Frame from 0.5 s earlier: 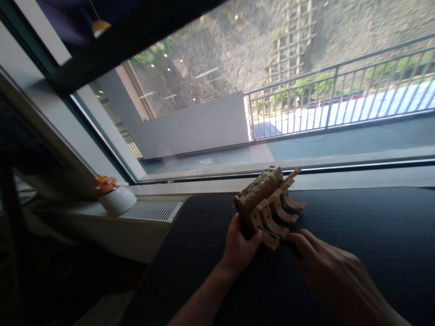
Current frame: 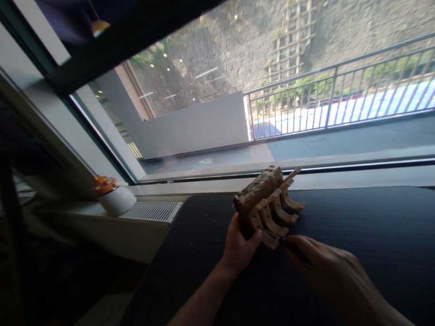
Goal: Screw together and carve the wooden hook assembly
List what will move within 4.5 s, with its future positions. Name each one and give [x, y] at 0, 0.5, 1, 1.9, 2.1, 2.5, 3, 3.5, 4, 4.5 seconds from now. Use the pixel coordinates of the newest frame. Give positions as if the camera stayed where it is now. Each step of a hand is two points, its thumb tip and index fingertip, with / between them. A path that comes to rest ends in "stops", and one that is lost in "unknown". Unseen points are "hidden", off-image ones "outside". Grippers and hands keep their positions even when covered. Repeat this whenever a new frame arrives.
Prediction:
right hand: [292, 247]/[285, 242] [299, 248]/[283, 233] [291, 247]/[281, 238] [290, 247]/[280, 236] [287, 248]/[280, 241] [295, 247]/[278, 230] [289, 247]/[278, 236] [293, 246]/[279, 229] [297, 246]/[281, 236] [289, 248]/[280, 239]

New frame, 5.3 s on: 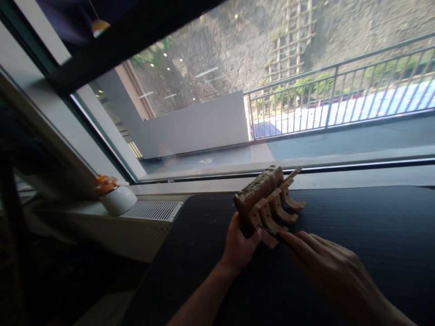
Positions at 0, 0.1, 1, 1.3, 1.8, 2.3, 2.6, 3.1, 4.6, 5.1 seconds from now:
right hand: [297, 248]/[281, 235] [295, 248]/[281, 235] [295, 245]/[280, 234] [290, 247]/[282, 237] [290, 245]/[283, 230] [288, 245]/[281, 237] [284, 247]/[283, 254] [294, 246]/[280, 235] [288, 244]/[286, 244] [295, 245]/[283, 235]

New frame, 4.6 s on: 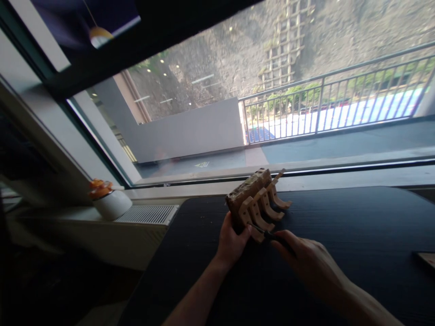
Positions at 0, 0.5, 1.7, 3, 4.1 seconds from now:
left hand: [249, 225]/[241, 212] [249, 226]/[240, 212] [249, 227]/[241, 214] [249, 227]/[240, 212] [253, 198]/[253, 192]
right hand: [277, 240]/[275, 240] [283, 240]/[272, 231] [283, 240]/[271, 232] [282, 239]/[272, 232] [286, 238]/[282, 242]

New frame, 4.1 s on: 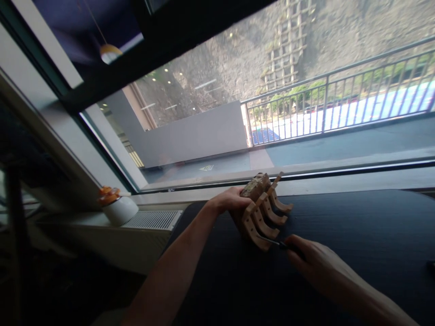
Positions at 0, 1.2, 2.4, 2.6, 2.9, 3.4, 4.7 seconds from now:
wooden log rack with four curved hooks: [262, 209] [248, 216] [226, 207] stops
black-handled screwdriver: [284, 246] [299, 216] [260, 216] [256, 222] [256, 225] [255, 225] [252, 228]
left hand: [255, 205]/[255, 199] [245, 228]/[241, 218] [218, 213]/[221, 210] [216, 213]/[218, 212] [216, 214]/[218, 213] [216, 214]/[218, 214] [218, 214]/[222, 211]
right hand: [289, 246]/[286, 250] [294, 210]/[296, 218] [260, 218]/[255, 216] [261, 224]/[250, 222] [259, 227]/[249, 225] [259, 228]/[248, 227] [265, 230]/[250, 233]

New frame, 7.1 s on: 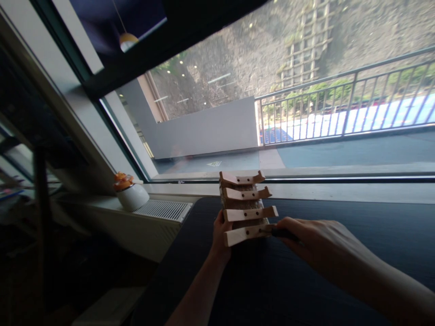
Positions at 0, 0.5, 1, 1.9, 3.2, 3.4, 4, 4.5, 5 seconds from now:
right hand: [285, 235]/[278, 233] [286, 237]/[278, 231] [282, 234]/[284, 235] [283, 233]/[287, 236] [285, 231]/[289, 236] [292, 234]/[280, 237] [282, 229]/[287, 238] [286, 233]/[277, 230] [283, 231]/[285, 233]

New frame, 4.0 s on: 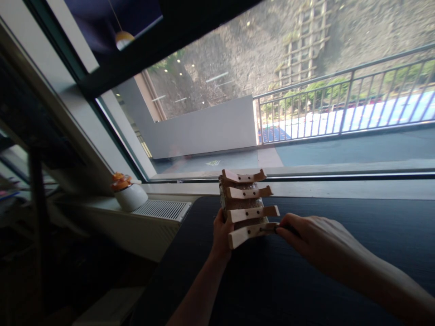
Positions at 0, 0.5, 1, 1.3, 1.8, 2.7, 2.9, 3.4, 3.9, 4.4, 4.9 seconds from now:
wooden log rack with four curved hooks: [245, 206] [245, 205] [245, 206] [244, 205] [245, 205] [244, 205] [247, 206] [252, 197] [261, 198] [268, 202] [274, 212]
black-handled screwdriver: [281, 227] [279, 228] [282, 227] [279, 228] [276, 232] [276, 230] [280, 230] [281, 226] [280, 228] [284, 244] [280, 243]
left hand: [239, 211]/[235, 210] [238, 211]/[235, 209] [238, 211]/[235, 210] [237, 211]/[234, 210] [238, 212]/[234, 210] [237, 211]/[234, 210] [238, 212]/[235, 206] [240, 215]/[233, 199] [243, 212]/[241, 203] [267, 229]/[253, 207] [266, 235]/[253, 216]
right hand: [280, 227]/[285, 235] [284, 230]/[275, 228] [281, 229]/[283, 230] [284, 230]/[278, 231] [281, 233]/[271, 232] [282, 233]/[277, 235] [280, 231]/[282, 233] [280, 227]/[281, 229] [279, 228]/[281, 233] [288, 248]/[278, 238] [297, 247]/[284, 237]

